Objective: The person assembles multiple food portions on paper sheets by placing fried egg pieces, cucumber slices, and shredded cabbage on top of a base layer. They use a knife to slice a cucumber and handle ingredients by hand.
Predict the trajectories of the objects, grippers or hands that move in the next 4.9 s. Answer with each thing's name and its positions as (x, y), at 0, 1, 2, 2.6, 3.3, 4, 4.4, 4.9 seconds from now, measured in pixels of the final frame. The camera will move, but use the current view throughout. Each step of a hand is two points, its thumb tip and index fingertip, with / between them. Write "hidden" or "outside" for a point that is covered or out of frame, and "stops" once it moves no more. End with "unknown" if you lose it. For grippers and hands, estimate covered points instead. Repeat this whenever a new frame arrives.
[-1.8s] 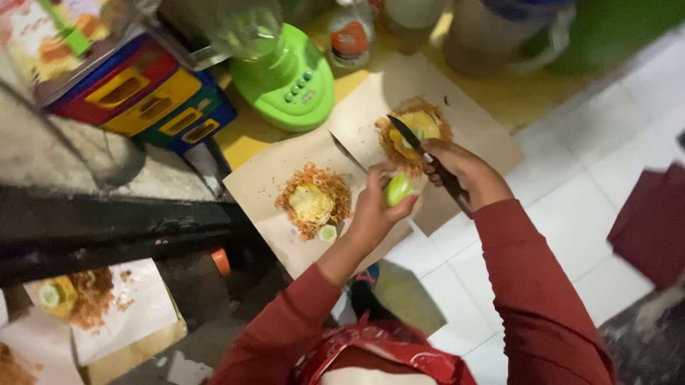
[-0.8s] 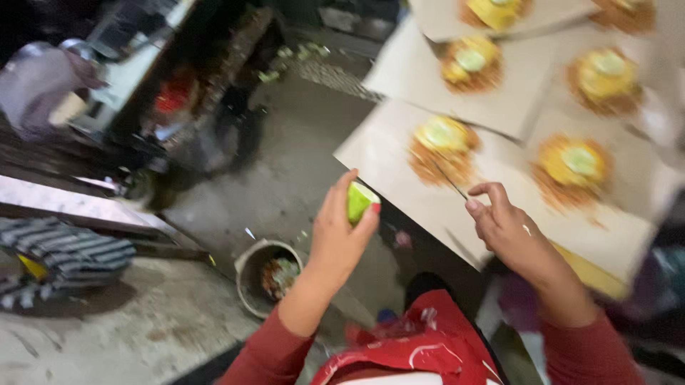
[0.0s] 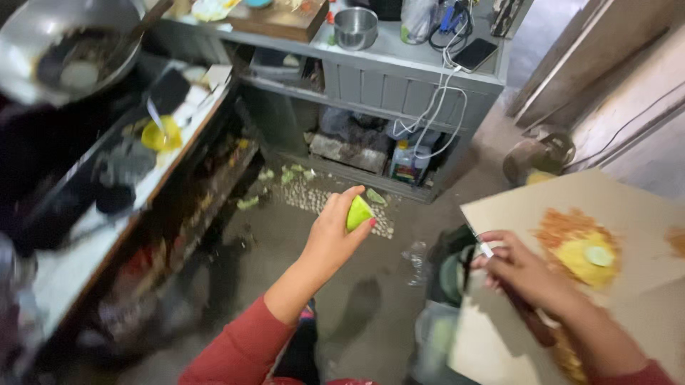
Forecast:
green cucumber piece: (359, 213) (418, 15) outside outside hidden hidden hidden hidden
knife with wooden handle: (514, 293) (413, 41) (408, 54) stops
blue stapler: (451, 18) (451, 18) (451, 18) outside (525, 155) outside stops
brown paper with rice and egg portion: (576, 250) (576, 250) (576, 250) (576, 250) (576, 250) (574, 268) (570, 281) (562, 284)
left hand: (373, 222)/(363, 189) (421, 29)/outside outside (404, 2)/outside (522, 145)/(525, 154) (520, 207)/(551, 216) (553, 234)/(557, 241) (577, 287)/(581, 290)
right hand: (490, 261)/(488, 242) (432, 29)/(427, 30) (435, 19)/(435, 20) (468, 6)/(473, 12) (515, 167)/(526, 172) (593, 317)/(595, 330) (599, 317)/(601, 318) (571, 302)/(579, 306)

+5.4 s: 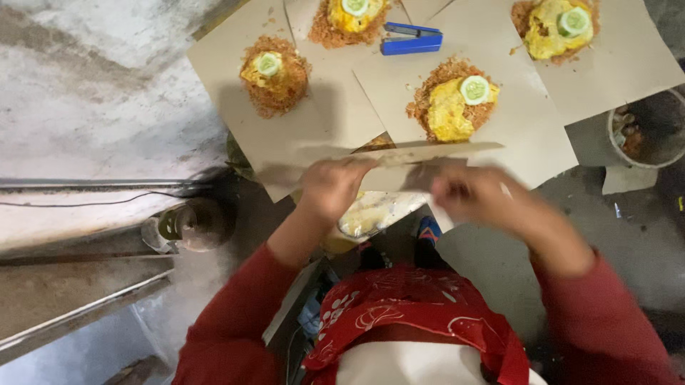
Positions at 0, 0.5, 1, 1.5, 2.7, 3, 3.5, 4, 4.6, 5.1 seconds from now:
blue stapler: (411, 41) (411, 41) (411, 41) (411, 41) (411, 41) (411, 41) (411, 41) (411, 41) (414, 50) (368, 215)
brown paper with rice and egg portion: (385, 171) (430, 191) (430, 188) (434, 211) (323, 246) (372, 207) (408, 205) (418, 231) (355, 223) (333, 239)
left hand: (369, 165)/(374, 163) (380, 179)/(382, 171) (400, 185)/(404, 150) (409, 211)/(439, 187) (330, 257)/(313, 246) (337, 237)/(333, 226) (388, 235)/(386, 200) (382, 259)/(394, 229) (348, 237)/(330, 209) (346, 244)/(331, 208)
right hand: (432, 211)/(433, 201) (420, 198)/(444, 167) (428, 194)/(436, 153) (444, 189)/(432, 185) (372, 221)/(368, 210) (400, 202)/(402, 150) (422, 226)/(389, 199) (467, 142)/(436, 152) (415, 64)/(410, 34) (381, 235)/(363, 195)

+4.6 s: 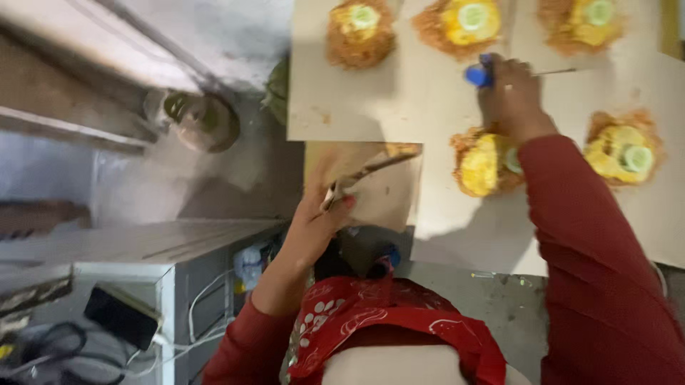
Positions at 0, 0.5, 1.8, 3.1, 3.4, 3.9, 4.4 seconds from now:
blue stapler: (483, 73) (381, 192) (403, 180) stops
brown paper with rice and egg portion: (369, 190) (349, 196) (386, 116) stops
brown paper with rice and egg portion: (487, 163) (487, 163) (495, 181) (491, 182) (505, 179) (504, 187) (522, 186)
left hand: (349, 203)/(345, 170) (345, 207)/(350, 168) (424, 195)/(429, 168) (455, 210)/(435, 165) (502, 207)/(497, 168) (502, 190)/(526, 161) (508, 183)/(545, 171)
right hand: (478, 85)/(488, 56) (382, 214)/(384, 171) (498, 147)/(505, 133) (563, 165)/(567, 149) (540, 164)/(527, 158) (516, 200)/(516, 197) (513, 266)/(511, 246)

